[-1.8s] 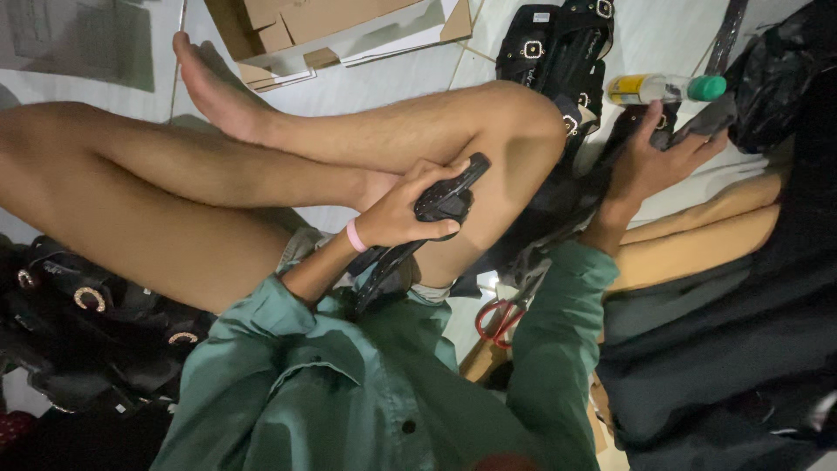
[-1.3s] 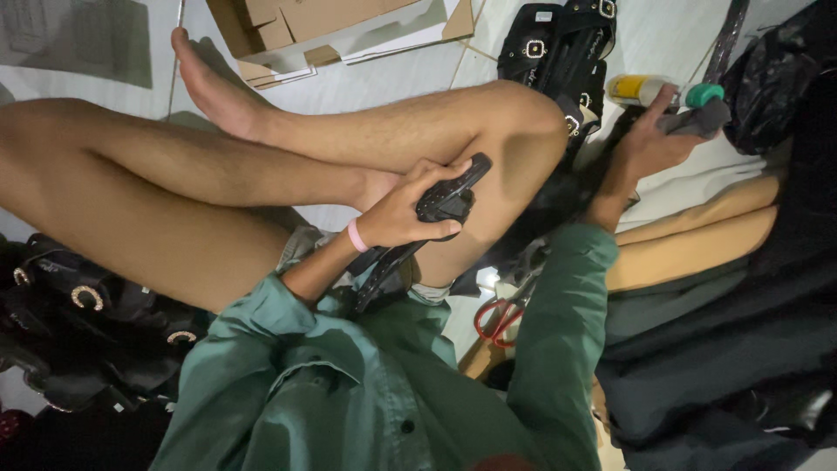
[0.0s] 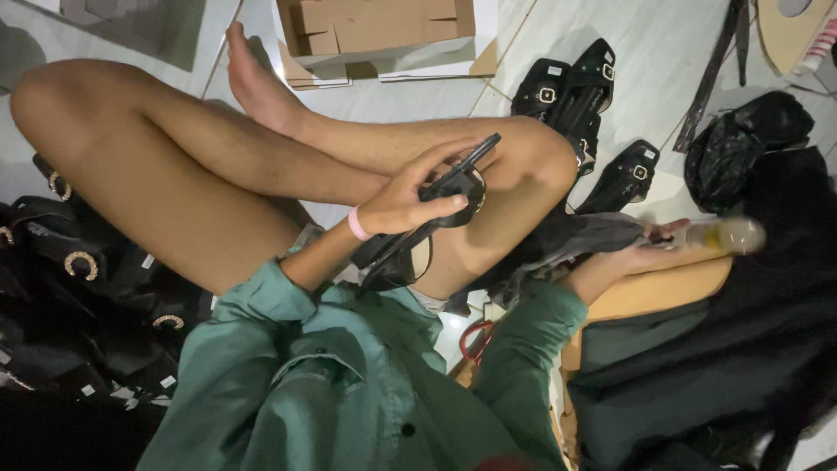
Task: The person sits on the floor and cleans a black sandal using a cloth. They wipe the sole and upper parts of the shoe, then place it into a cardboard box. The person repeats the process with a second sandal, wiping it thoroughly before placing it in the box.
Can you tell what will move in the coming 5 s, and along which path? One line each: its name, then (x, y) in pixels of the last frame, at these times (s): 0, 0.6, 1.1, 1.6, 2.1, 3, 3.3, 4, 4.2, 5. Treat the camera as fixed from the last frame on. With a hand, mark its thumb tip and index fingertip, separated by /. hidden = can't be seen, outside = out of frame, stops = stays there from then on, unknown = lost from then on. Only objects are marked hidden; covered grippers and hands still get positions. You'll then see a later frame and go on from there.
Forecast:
black sandal: (432, 216) (459, 200) (467, 200) stops
dark gray cloth: (604, 235) (680, 184) (517, 205) (512, 193) (512, 193) (513, 189) (521, 182) (519, 182) (531, 186) (508, 180)
clear plastic bottle with yellow label and green cap: (713, 237) (674, 141) stops
left hand: (462, 208)/(476, 141) (471, 229)/(488, 154) (459, 215)/(478, 157) (464, 219)/(477, 156) (469, 215)/(485, 158) stops
right hand: (711, 241)/(706, 234) (666, 176)/(682, 179) (510, 228)/(509, 203) (514, 200)/(512, 195) (520, 202)/(514, 194) (522, 207)/(513, 186) (523, 197)/(516, 185) (519, 196)/(514, 182) (522, 194)/(521, 182) (504, 201)/(504, 175)

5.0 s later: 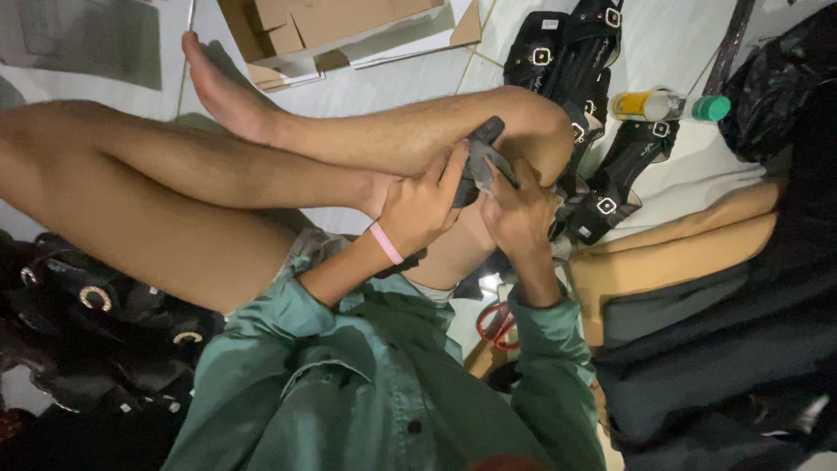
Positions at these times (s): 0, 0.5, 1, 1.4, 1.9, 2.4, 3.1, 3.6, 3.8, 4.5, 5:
dark gray cloth: (493, 167) (496, 174) (494, 176) (492, 171) (496, 171) (512, 177) (502, 170) (496, 173) (499, 172) (499, 167) (497, 174)
right hand: (492, 190)/(487, 163) (497, 191)/(487, 167) (494, 197)/(488, 174) (492, 189)/(488, 165) (501, 189)/(488, 164) (508, 184)/(502, 172) (497, 190)/(497, 179) stops

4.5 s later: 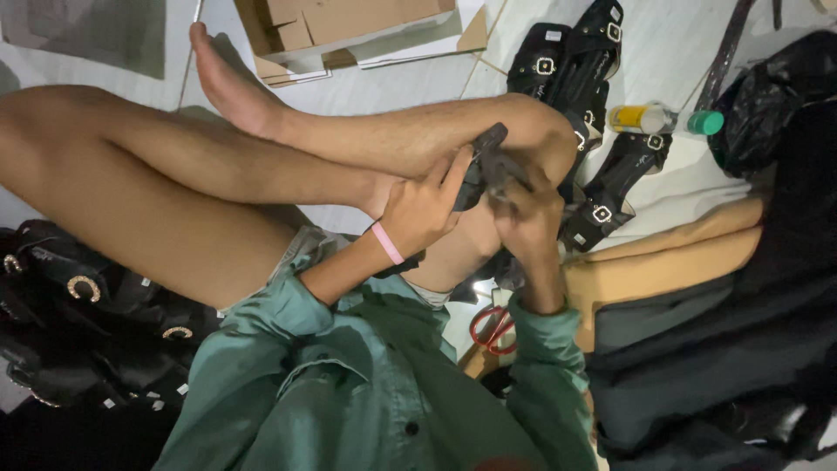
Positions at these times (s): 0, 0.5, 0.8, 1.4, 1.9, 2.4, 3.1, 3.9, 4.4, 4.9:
dark gray cloth: (504, 170) (501, 177) (496, 178) (676, 163) (620, 206) (526, 257) (550, 225) (519, 270) (596, 311) (677, 222)
right hand: (497, 196)/(499, 179) (505, 194)/(499, 176) (499, 198)/(498, 183) (654, 157)/(651, 164) (650, 224)/(649, 227) (540, 254)/(540, 241) (524, 242)/(536, 239) (501, 312)/(496, 305) (632, 329)/(640, 320) (723, 210)/(745, 204)

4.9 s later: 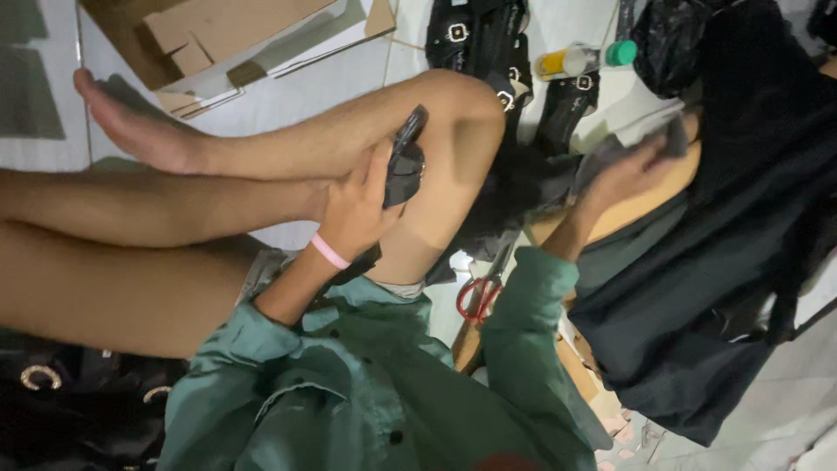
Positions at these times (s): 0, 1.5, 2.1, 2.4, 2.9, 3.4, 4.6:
dark gray cloth: (615, 160) (573, 135) (578, 139) (630, 86) (614, 80) (446, 182) (444, 156)
clear plastic bottle with yellow label and green cap: (585, 60) (618, 76) (633, 86) (589, 58) (581, 57) stops
right hand: (653, 137)/(672, 126) (645, 92)/(656, 112) (644, 97)/(656, 121) (613, 59)/(634, 83) (598, 55)/(626, 57) (447, 206)/(453, 199) (446, 187)/(448, 188)

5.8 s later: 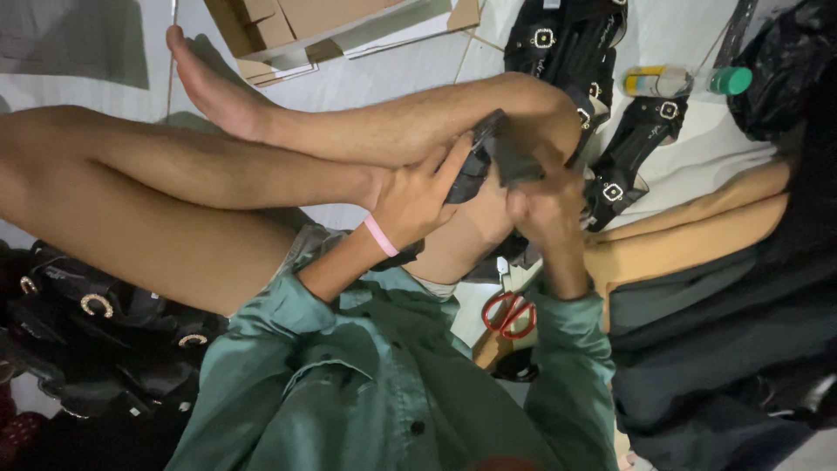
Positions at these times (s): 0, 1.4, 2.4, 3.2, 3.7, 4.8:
dark gray cloth: (518, 157) (502, 169) (515, 160) (503, 153) (502, 166) (505, 160)
right hand: (516, 188)/(513, 183) (503, 192)/(500, 188) (517, 184)/(512, 177) (502, 171)/(503, 169) (510, 189)/(505, 183) (499, 175)/(503, 177)

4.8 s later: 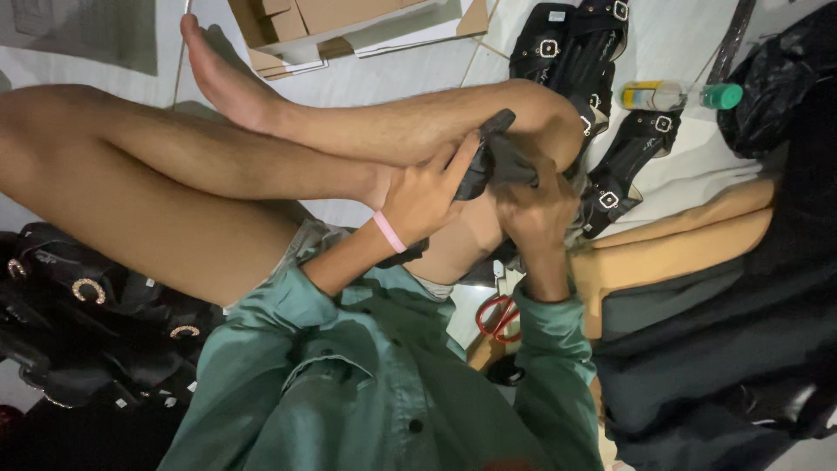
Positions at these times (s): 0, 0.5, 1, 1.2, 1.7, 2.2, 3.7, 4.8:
dark gray cloth: (511, 164) (516, 160) (507, 174) (522, 155) (507, 172) (532, 169) (508, 167) (727, 168)
right hand: (504, 178)/(508, 180) (501, 186)/(500, 184) (510, 195)/(515, 196) (512, 179)/(514, 177) (511, 193)/(513, 197) (527, 180)/(526, 178) (507, 183)/(515, 183) (727, 147)/(719, 165)

